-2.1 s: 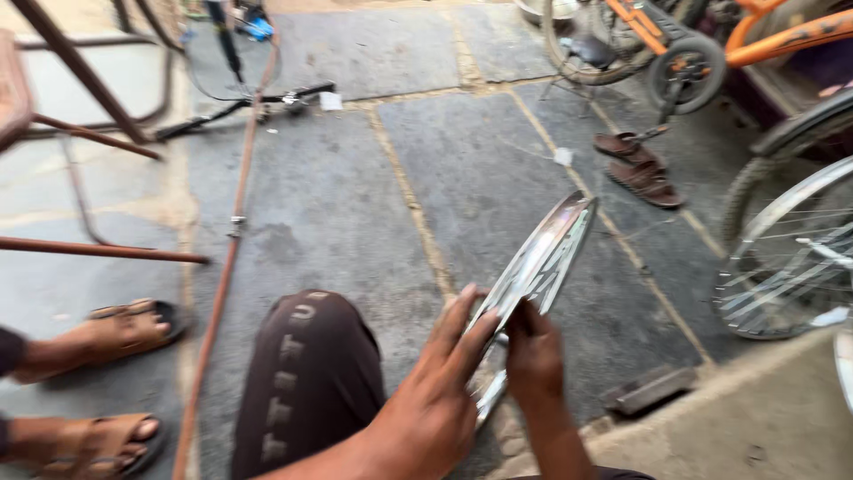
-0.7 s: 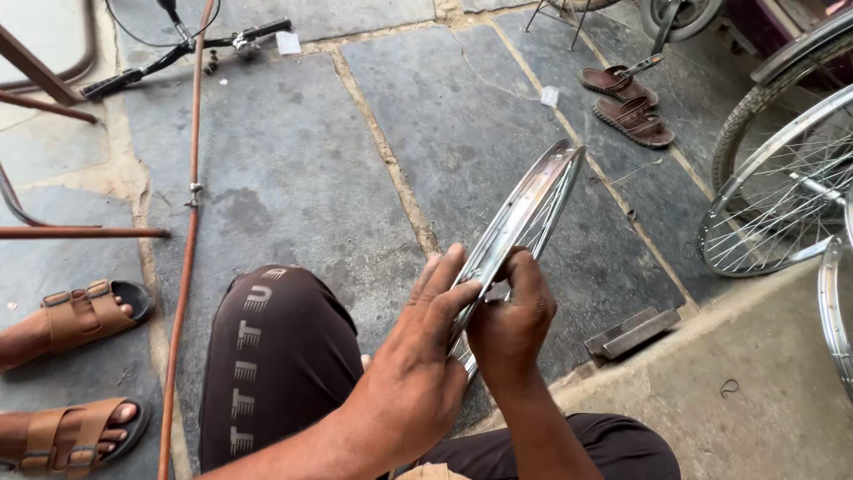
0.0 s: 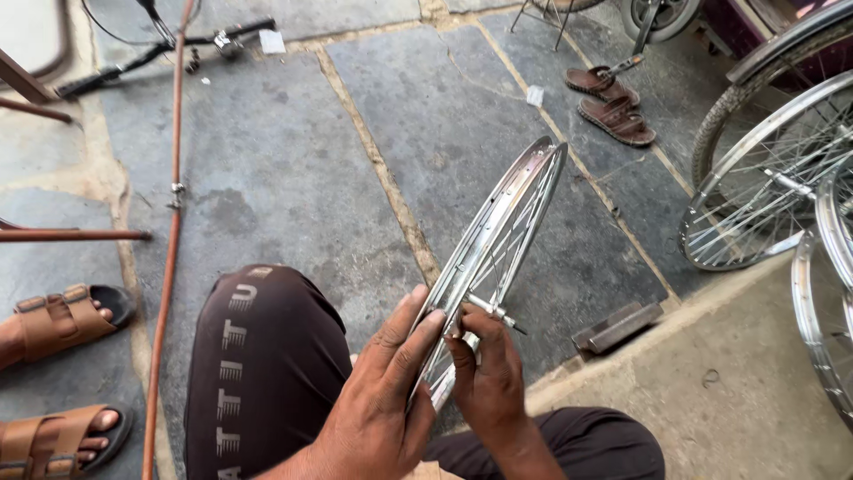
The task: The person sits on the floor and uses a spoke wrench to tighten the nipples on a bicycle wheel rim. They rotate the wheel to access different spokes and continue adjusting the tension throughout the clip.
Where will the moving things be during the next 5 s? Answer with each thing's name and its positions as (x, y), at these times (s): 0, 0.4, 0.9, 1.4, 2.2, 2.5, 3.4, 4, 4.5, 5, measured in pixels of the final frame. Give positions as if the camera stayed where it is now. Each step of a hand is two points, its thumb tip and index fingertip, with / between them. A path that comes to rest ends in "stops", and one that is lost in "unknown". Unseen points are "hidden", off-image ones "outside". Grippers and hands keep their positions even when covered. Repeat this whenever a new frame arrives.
chrome spoked bicycle wheel: (485, 253) (497, 241) (491, 230) (491, 237) (474, 239) (487, 248) (484, 241) (483, 236) stops
left hand: (420, 382)/(437, 306) (433, 351)/(464, 264) (430, 344)/(450, 259) (422, 355)/(454, 284) (409, 377)/(429, 298) (418, 378)/(442, 299) (428, 354)/(443, 281) (434, 352)/(446, 292) (430, 357)/(442, 277) (426, 356)/(445, 269)
right hand: (453, 324)/(467, 310) (481, 260)/(460, 262) (457, 281)/(475, 274) (447, 275)/(447, 254) (469, 270)/(478, 266) (456, 310)/(457, 293) (463, 305)/(467, 283) (451, 304)/(435, 276) (474, 277)/(488, 273) (477, 268)/(469, 262)

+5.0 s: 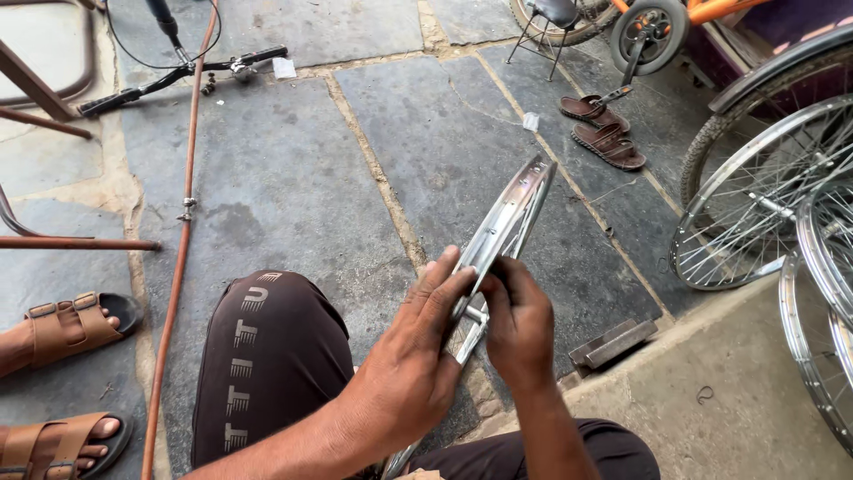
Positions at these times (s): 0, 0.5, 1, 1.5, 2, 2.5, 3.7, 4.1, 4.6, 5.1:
chrome spoked bicycle wheel: (494, 245) (494, 243) (496, 252) (503, 247) (507, 247) (503, 244) (505, 242) (508, 243) (493, 265) (507, 232)
left hand: (437, 360)/(459, 277) (442, 358)/(468, 285) (438, 359)/(465, 286) (432, 373)/(474, 298) (436, 375)/(465, 301) (440, 367)/(471, 289) (437, 352)/(470, 285) (439, 349)/(475, 267) (421, 389)/(448, 313) (448, 342)/(476, 256)
right hand: (486, 279)/(478, 273) (462, 270)/(465, 258) (473, 285)/(493, 292) (465, 289)/(471, 274) (486, 299)/(499, 261) (473, 290)/(458, 283) (475, 296)/(452, 271) (458, 282)/(480, 286) (468, 323)/(465, 308) (473, 277)/(474, 258)

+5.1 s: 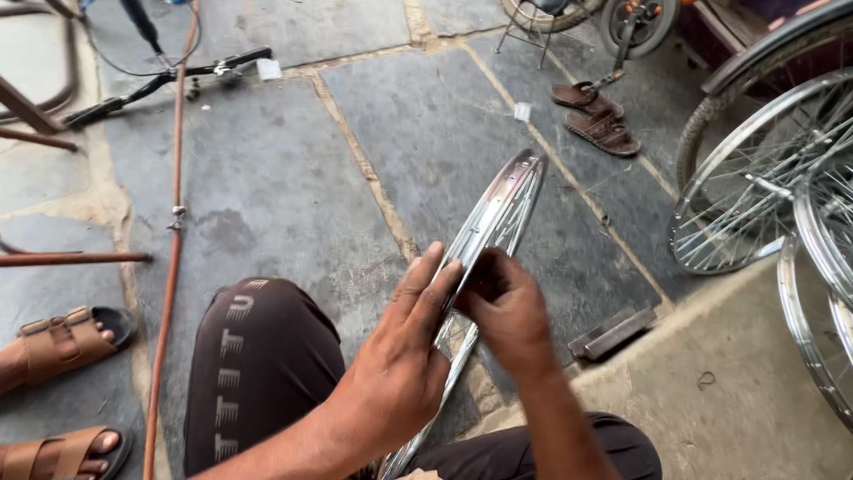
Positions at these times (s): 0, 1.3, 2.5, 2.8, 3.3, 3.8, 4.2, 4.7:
chrome spoked bicycle wheel: (482, 240) (487, 257) (491, 250) (491, 260) (498, 262) (484, 261) stops
left hand: (429, 355)/(450, 268) (430, 375)/(455, 284) (433, 375)/(463, 288) (429, 367)/(458, 296) (444, 356)/(462, 301) (456, 354)/(451, 299) (416, 381)/(444, 316) (425, 384)/(455, 305)
right hand: (454, 287)/(454, 268) (465, 292)/(481, 286) (461, 306)/(478, 291) (445, 310)/(438, 286) (465, 308)/(475, 280) (452, 300)/(469, 290) (465, 305)/(480, 297) (470, 302)/(455, 293)

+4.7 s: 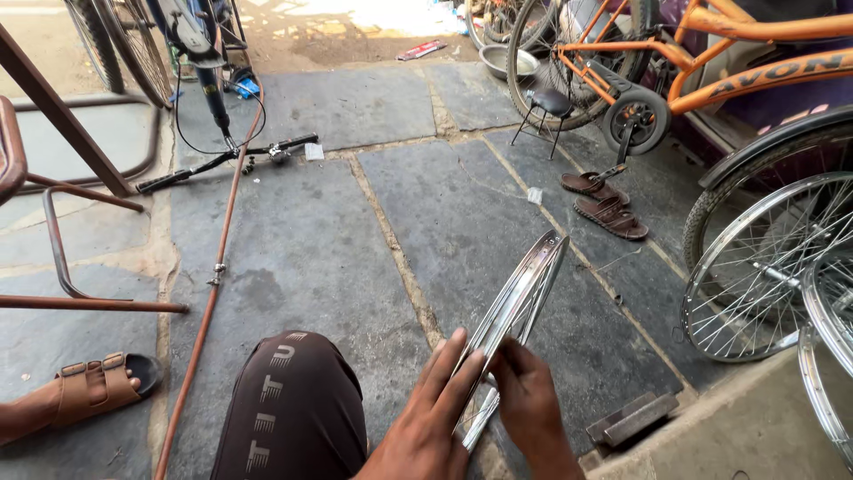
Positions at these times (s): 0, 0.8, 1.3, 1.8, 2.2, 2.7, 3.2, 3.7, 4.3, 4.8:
chrome spoked bicycle wheel: (507, 317) (499, 309) (492, 309) (485, 303) (493, 304) (496, 311) (514, 320) (508, 308) (498, 307) (495, 301)
left hand: (442, 436)/(475, 359) (445, 403)/(457, 314) (445, 400)/(456, 324) (444, 402)/(438, 312) (445, 403)/(469, 323) (439, 422)/(453, 339) (449, 435)/(479, 351) (448, 425)/(480, 343) (434, 424)/(462, 334) (434, 411)/(460, 324)
right hand: (488, 359)/(474, 349) (472, 346)/(502, 336) (485, 355)/(485, 341) (465, 350)/(455, 336) (465, 357)/(482, 336) (465, 358)/(479, 350) (500, 350)/(486, 343) (480, 344)/(496, 349) (457, 346)/(456, 311) (456, 342)/(477, 337)

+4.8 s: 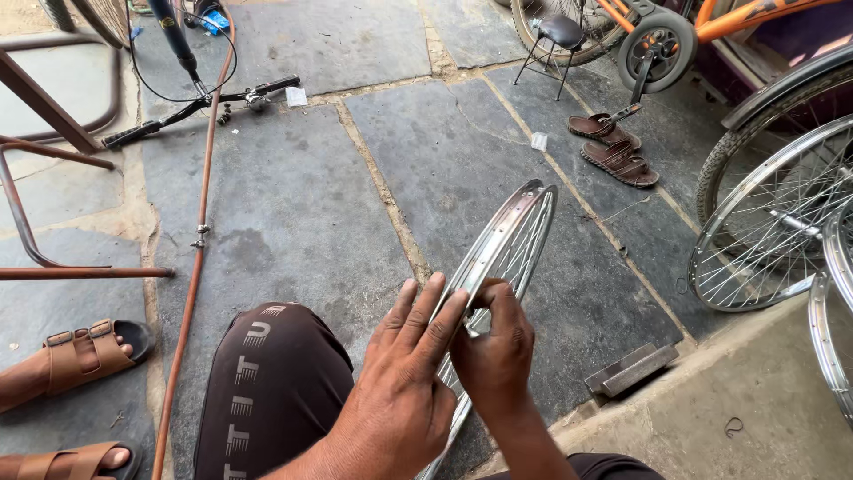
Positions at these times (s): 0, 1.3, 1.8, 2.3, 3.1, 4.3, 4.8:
chrome spoked bicycle wheel: (493, 264) (498, 282) (504, 276) (506, 280) (508, 270) (501, 275) (495, 280)
left hand: (427, 384)/(455, 292) (454, 378)/(464, 308) (465, 373)/(467, 315) (433, 385)/(472, 312) (470, 347)/(472, 301) (434, 391)/(457, 296) (451, 392)/(454, 299)
right hand: (450, 308)/(474, 302) (493, 321)/(466, 299) (453, 341)/(466, 322) (487, 332)/(488, 319) (510, 294)/(510, 283) (471, 332)/(479, 313) (453, 324)/(465, 295)

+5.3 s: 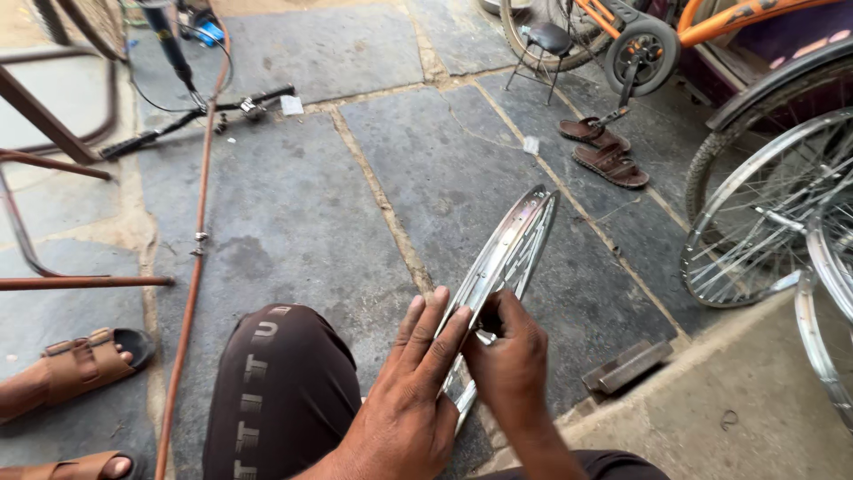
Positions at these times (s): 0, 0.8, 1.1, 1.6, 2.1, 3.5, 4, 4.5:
left hand: (432, 403)/(458, 315) (438, 381)/(462, 308) (435, 381)/(467, 308) (445, 357)/(463, 295) (436, 375)/(466, 302) (435, 409)/(464, 328) (425, 391)/(448, 298) (433, 397)/(450, 301)
right hand: (456, 321)/(471, 314) (480, 319)/(465, 302) (468, 331)/(480, 316) (469, 324)/(482, 296) (466, 331)/(466, 285) (484, 317)/(464, 310) (458, 304)/(484, 294) (457, 321)/(482, 305)

